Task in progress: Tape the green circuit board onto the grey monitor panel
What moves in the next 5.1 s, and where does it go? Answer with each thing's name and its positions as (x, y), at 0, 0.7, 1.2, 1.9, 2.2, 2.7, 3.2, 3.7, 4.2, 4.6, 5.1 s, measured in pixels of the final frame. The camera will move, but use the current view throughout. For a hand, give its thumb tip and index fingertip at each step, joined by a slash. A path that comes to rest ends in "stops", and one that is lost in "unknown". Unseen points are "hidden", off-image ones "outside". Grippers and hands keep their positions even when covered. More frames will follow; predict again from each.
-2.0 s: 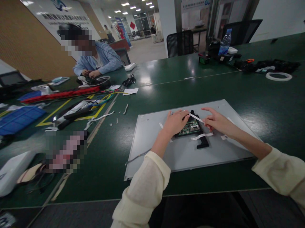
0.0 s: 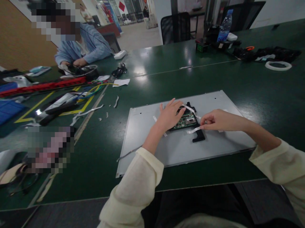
wavy white tape strip: (195, 130) (200, 122) (198, 125) (199, 127) (199, 127) (198, 128) (199, 127) (198, 128) (199, 127) (195, 129) hidden
left hand: (184, 109)/(185, 104) (203, 124)/(200, 129) (194, 127)/(192, 134) (192, 128)/(189, 131) (193, 129)/(189, 131) (192, 130)/(187, 132) (190, 131)/(187, 133) (192, 130)/(187, 132) (187, 131)/(182, 135) (185, 132)/(183, 132) (186, 137)/(186, 135)
right hand: (201, 130)/(203, 131) (204, 128)/(203, 127) (204, 126)/(206, 127) (204, 128)/(206, 130) (203, 128)/(206, 131) (204, 128)/(203, 123) (207, 126)/(207, 125) (204, 124)/(204, 122) (211, 119)/(208, 117) (196, 141)/(184, 122) (196, 162)/(183, 129)

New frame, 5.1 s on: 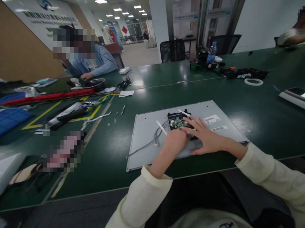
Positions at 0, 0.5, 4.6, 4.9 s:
green circuit board in black bracket: (180, 122) (180, 122) hidden (211, 78)
grey cable with connector: (148, 144) (148, 144) hidden (178, 73)
left hand: (184, 136)/(184, 135) (178, 158)/(178, 153) (168, 159)/(169, 145) (167, 158)/(169, 144)
right hand: (193, 154)/(182, 127) (199, 165)/(189, 138) unknown

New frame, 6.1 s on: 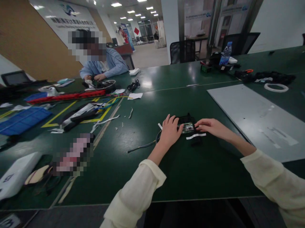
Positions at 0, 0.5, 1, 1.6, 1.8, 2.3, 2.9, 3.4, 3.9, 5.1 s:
grey monitor panel: (257, 119) (257, 119) (257, 119) (257, 119) (257, 119) (257, 119) (257, 119) (253, 111) (253, 112) (251, 114)
green circuit board in black bracket: (185, 127) (186, 127) (185, 128) (186, 129) (187, 124) (185, 127) (185, 129) (186, 128) (185, 128) (169, 111)
long white tape strip: hidden hidden (264, 113) (189, 108) (163, 132) (164, 136) (167, 136) (167, 135) (167, 135) (152, 132)
wavy white tape strip: (196, 136) (196, 136) (196, 136) (196, 136) (196, 136) (196, 136) (196, 136) (196, 136) (196, 136) (184, 115)
grey cable with connector: (145, 145) (145, 145) (145, 145) (145, 145) (145, 145) (145, 145) (145, 145) (145, 145) (145, 145) (132, 154)
left hand: (182, 125)/(179, 120) (182, 125)/(179, 119) (182, 126)/(179, 120) (183, 127)/(180, 121) (181, 130)/(181, 124) (181, 129)/(179, 121) (182, 126)/(179, 120) (188, 132)/(185, 122) (189, 135)/(183, 122) (175, 118)/(165, 110)

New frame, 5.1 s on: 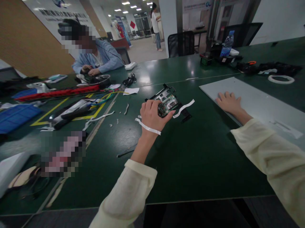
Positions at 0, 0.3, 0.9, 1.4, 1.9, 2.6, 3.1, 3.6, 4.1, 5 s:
grey monitor panel: (255, 106) (241, 111) (218, 123) (195, 132) (196, 133) (196, 133) (196, 133) (199, 129) stops
green circuit board in black bracket: (167, 104) (168, 104) (172, 105) (177, 108) (190, 122) (189, 123) (190, 119) stops
long white tape strip: (149, 128) (148, 129) (148, 129) (154, 132) (168, 136) (168, 136) (149, 129) (153, 127) (151, 126) (147, 127)
wavy white tape strip: (184, 108) (186, 108) (189, 111) (195, 115) (204, 128) stops
grey cable with connector: (127, 153) (127, 153) (127, 153) (134, 150) (164, 132) stops
left hand: (173, 112)/(162, 104) (175, 113)/(163, 103) (177, 113)/(166, 102) (183, 117)/(172, 106) (195, 129)/(185, 120) (192, 128)/(185, 119) (166, 120)/(158, 114) (166, 116)/(161, 109) (166, 115)/(162, 107) (164, 114)/(156, 106)
right hand: (217, 99)/(219, 95) (206, 107)/(206, 100) (184, 144)/(178, 126) (176, 173)/(165, 155) (171, 197)/(167, 195) (173, 197)/(164, 192) (173, 198)/(161, 191) (173, 197)/(162, 191) (173, 199)/(161, 191) (172, 183)/(161, 169)

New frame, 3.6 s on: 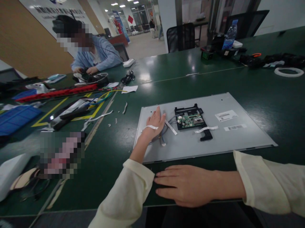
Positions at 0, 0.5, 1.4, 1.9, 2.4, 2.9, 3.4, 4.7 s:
long white tape strip: (151, 127) (149, 125) (145, 127) (157, 134) (157, 134) (159, 135) (152, 139) (120, 192)
grey cable with connector: (161, 137) (161, 137) (161, 137) (139, 151) (138, 149) (139, 153) (134, 156) (150, 149)
left hand: (164, 115)/(159, 107) (164, 114)/(160, 106) (162, 112)/(154, 104) (168, 124)/(162, 126) (167, 125)/(162, 126) (170, 124)/(164, 127) (167, 127)/(161, 132) (143, 160)/(144, 153)
right hand: (172, 202)/(160, 194) (172, 203)/(160, 194) (171, 187)/(159, 171) (171, 187)/(159, 171) unknown

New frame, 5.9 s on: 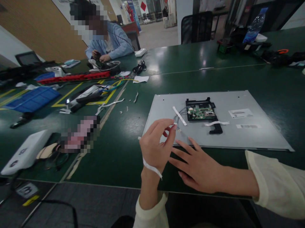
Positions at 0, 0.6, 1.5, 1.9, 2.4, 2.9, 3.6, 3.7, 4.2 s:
long white tape strip: (152, 168) (160, 174) (164, 176) (145, 166) (129, 150) (179, 110) (176, 119) (176, 119) (179, 118)
grey cable with connector: (175, 124) (180, 123) (179, 117) (174, 120) (165, 127) (150, 136) stops
left hand: (173, 127)/(174, 126) (184, 133)/(189, 133) (197, 137)/(202, 131) (171, 131)/(176, 125) (155, 125)/(157, 119) (203, 120)/(203, 102) (202, 124)/(199, 107) (202, 124)/(199, 107) (205, 122)/(202, 106)
right hand: (181, 176)/(169, 161) (179, 176)/(169, 161) (180, 176)/(171, 163) (180, 176)/(168, 160) (181, 175)/(169, 160) (181, 175)/(169, 159) (184, 188)/(170, 169) stops

